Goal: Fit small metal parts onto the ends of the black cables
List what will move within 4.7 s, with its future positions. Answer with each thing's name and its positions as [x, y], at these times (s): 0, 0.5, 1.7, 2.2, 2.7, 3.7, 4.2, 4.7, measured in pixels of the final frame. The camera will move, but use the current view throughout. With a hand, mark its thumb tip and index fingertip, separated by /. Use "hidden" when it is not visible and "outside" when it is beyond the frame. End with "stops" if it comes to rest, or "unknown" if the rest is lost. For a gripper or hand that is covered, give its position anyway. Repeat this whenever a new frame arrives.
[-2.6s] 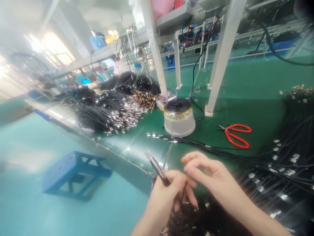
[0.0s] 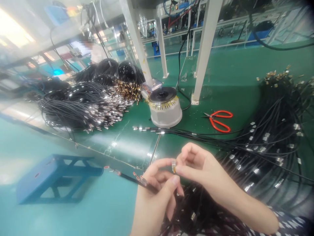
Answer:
bunch of black cables with metal plugs: [162, 190] [160, 187] [162, 188] [162, 187] [165, 190] [163, 177] [160, 171] [159, 172]
left hand: [178, 173]/[173, 164] [174, 168]/[171, 167] [179, 181]/[178, 190] [191, 187]/[190, 196] [167, 165]/[177, 180] [179, 165]/[175, 171] [174, 162]/[172, 168] [174, 161]/[171, 168]
right hand: [174, 168]/[185, 163] [174, 167]/[186, 164] [175, 175]/[178, 160] [161, 171]/[161, 157] [176, 139]/[177, 148] [170, 151]/[172, 157] [175, 93]/[176, 99] [174, 95]/[176, 97]

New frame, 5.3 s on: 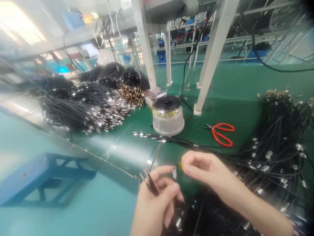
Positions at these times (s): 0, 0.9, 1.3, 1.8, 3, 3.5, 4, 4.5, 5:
bunch of black cables with metal plugs: [161, 193] [164, 199] [164, 200] [162, 195] [164, 201] [162, 204] [158, 201] stops
small yellow tape strip: [181, 166] [178, 179] [178, 179] [176, 180] [177, 187] hidden hidden hidden hidden
small yellow tape strip: hidden hidden hidden hidden hidden hidden [171, 163] [181, 180] [177, 179]
left hand: [178, 179]/[173, 171] [180, 185]/[176, 174] [181, 185]/[177, 174] [176, 177]/[175, 175] [181, 190]/[178, 200] [180, 188]/[190, 215] [177, 184]/[179, 191] [176, 184]/[174, 172] [177, 186]/[175, 172]
right hand: [180, 166]/[187, 172] [179, 179]/[186, 186] [179, 177]/[186, 186] [178, 179]/[185, 191] [173, 189]/[178, 189] [178, 166]/[172, 169] [174, 171]/[177, 180] [179, 180]/[189, 171] [178, 179]/[189, 171]

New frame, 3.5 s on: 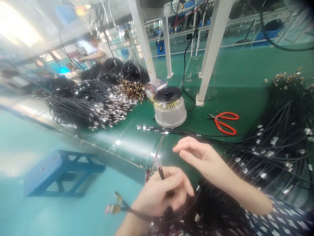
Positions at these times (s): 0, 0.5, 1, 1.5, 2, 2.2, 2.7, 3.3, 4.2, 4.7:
small yellow tape strip: hidden [173, 151] [182, 165] [179, 165] [178, 166] [178, 166] [177, 166] [177, 166] [175, 166] [174, 167]
left hand: [182, 172]/[192, 196] [179, 169]/[181, 176] [178, 170]/[176, 160] [179, 171]/[177, 160] [180, 172]/[177, 161] [180, 173]/[178, 161] [179, 168]/[177, 163] [175, 162]/[175, 167] [174, 165]/[173, 167] [172, 162]/[173, 169]
right hand: [180, 153]/[174, 156] [175, 158]/[178, 166] [181, 165]/[190, 157] [180, 165]/[190, 158] [182, 166]/[191, 160] [182, 166]/[191, 159] [181, 167]/[191, 158] [180, 167]/[191, 160] [177, 167]/[186, 156] [177, 168]/[185, 157]

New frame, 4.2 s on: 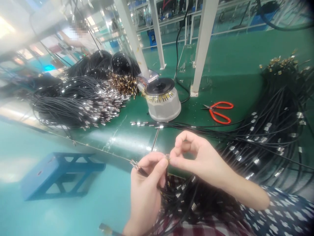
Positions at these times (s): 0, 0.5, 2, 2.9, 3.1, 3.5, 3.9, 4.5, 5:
bunch of black cables with metal plugs: [154, 180] [154, 178] [157, 183] [158, 181] [160, 179] [159, 182] [158, 181] [157, 184] [163, 179]
left hand: [167, 160]/[166, 162] [165, 156]/[167, 163] [167, 163]/[168, 173] [171, 164]/[170, 174] [172, 165]/[172, 175] [176, 167]/[172, 173] [173, 162]/[174, 174] [170, 163]/[167, 172] [181, 168]/[178, 175]
right hand: [170, 161]/[179, 150] [170, 163]/[178, 151] [166, 161]/[181, 146] [166, 160]/[180, 148] [167, 161]/[173, 146] [171, 144]/[171, 150] [166, 154]/[174, 164] [155, 233]/[157, 231] [160, 169]/[162, 165]

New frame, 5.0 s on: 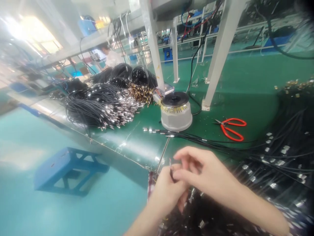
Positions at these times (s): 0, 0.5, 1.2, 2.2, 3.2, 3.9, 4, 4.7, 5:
bunch of black cables with metal plugs: [176, 185] [174, 182] [172, 175] [172, 180] [179, 190] [177, 184] [176, 185] [178, 183] [177, 183]
small yellow tape strip: hidden hidden [182, 106] [186, 155] [188, 166] [186, 166] [185, 168] [184, 165] [184, 165]
left hand: [193, 178]/[190, 183] [188, 172]/[192, 180] [186, 168]/[184, 173] [185, 170]/[182, 161] [193, 178]/[186, 160] [187, 167]/[183, 164] [192, 173]/[184, 170] [186, 167]/[189, 178] [188, 168]/[189, 174]
right hand: [174, 174]/[176, 171] [179, 164]/[174, 153] [182, 102]/[184, 110] [184, 157]/[191, 160] [189, 166]/[195, 171] [187, 165]/[194, 174] [186, 167]/[193, 174] [184, 165]/[190, 169] [183, 166]/[190, 167]

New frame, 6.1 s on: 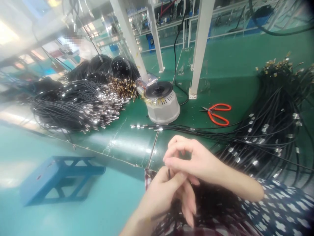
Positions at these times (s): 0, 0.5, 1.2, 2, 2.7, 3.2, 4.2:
bunch of black cables with metal plugs: [172, 184] [166, 181] [170, 181] [174, 181] [175, 185] [176, 186] [171, 180]
small yellow tape strip: hidden [176, 160] [178, 165] [176, 158] [172, 159] [173, 160] [169, 158]
left hand: [185, 168]/[195, 182] [168, 162]/[168, 161] [175, 165]/[173, 172] [173, 163]/[165, 148] [176, 167]/[170, 151] [177, 168]/[172, 153] [173, 163]/[169, 169]
right hand: [166, 160]/[168, 164] [176, 144]/[175, 147] [178, 151]/[177, 158] [176, 158]/[179, 164] [174, 159]/[178, 167] [175, 160]/[180, 168] [175, 152]/[173, 156]

